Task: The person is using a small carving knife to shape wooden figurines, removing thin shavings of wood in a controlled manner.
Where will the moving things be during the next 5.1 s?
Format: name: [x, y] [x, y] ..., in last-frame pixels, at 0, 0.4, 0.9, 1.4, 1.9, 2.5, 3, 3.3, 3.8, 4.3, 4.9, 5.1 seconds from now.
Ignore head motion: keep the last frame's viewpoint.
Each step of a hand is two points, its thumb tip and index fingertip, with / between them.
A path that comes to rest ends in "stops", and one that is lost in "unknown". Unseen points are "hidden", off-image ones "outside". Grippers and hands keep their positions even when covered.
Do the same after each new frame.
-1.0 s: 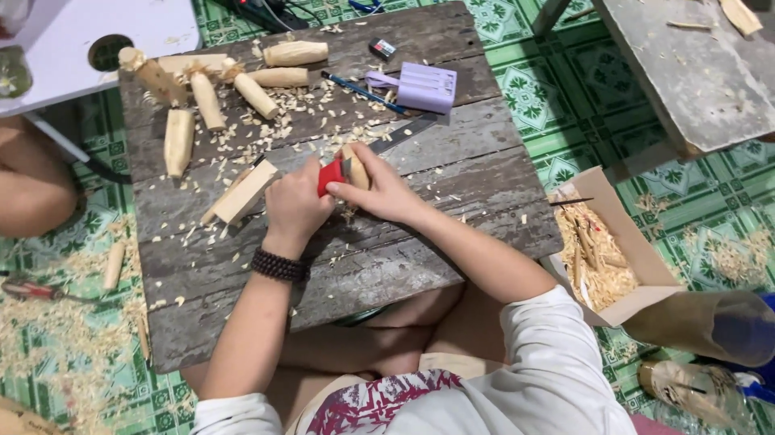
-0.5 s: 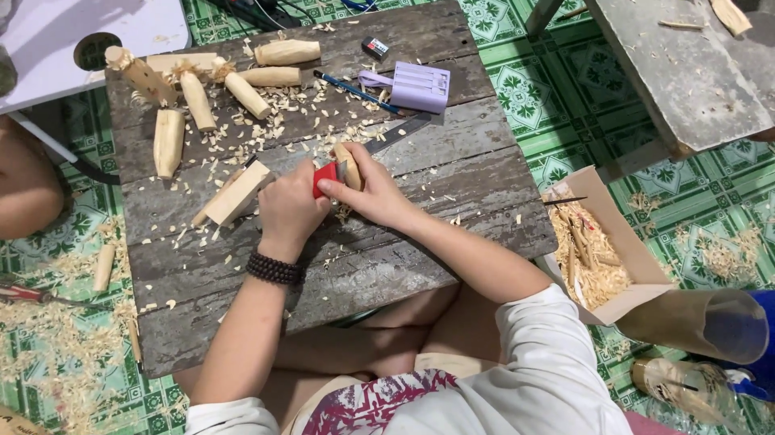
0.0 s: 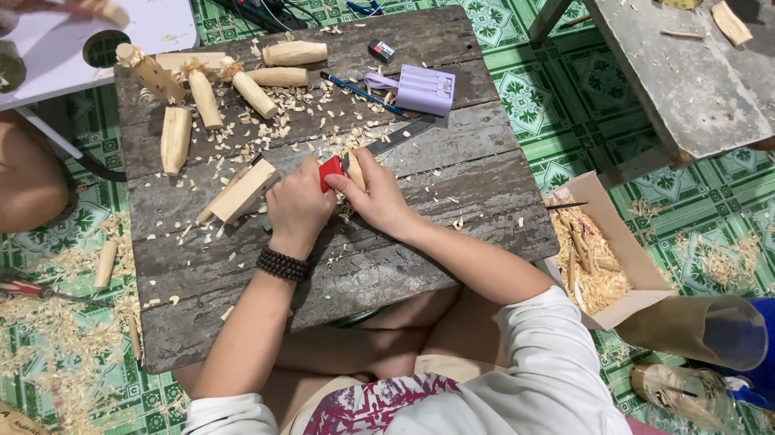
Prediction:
tapered pale wooden figurine piece: [355, 170] [354, 174] [356, 170] [357, 171] [357, 172] [357, 168] [378, 161] [382, 158] [374, 167] [369, 172] [358, 176] [358, 175]
right hand: [323, 178]/[338, 166] [324, 174]/[340, 177] [324, 189]/[336, 156] [326, 189]/[338, 153] [324, 190]/[334, 156] [328, 194]/[337, 148] [354, 159]/[370, 145] [367, 149]/[377, 141] [357, 162]/[361, 146] [346, 166]/[347, 144] [334, 196]/[336, 160] [331, 201]/[332, 156]

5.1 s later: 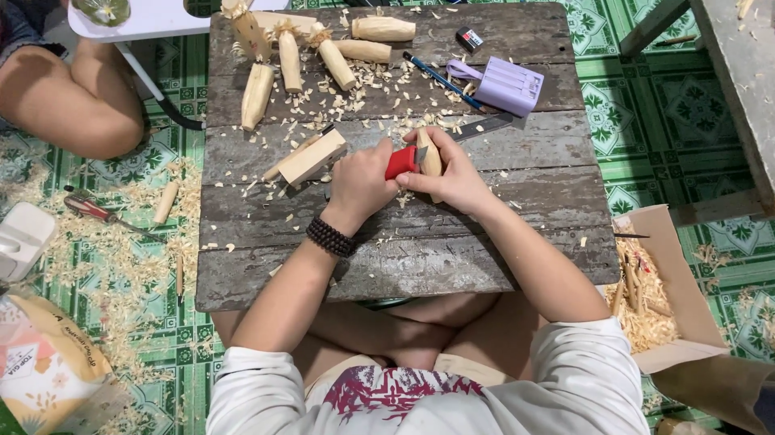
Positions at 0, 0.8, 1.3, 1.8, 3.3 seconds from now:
right hand: [398, 181]/[407, 136] [397, 158]/[412, 156] [395, 174]/[413, 142] [397, 163]/[416, 154] [407, 161]/[418, 159]

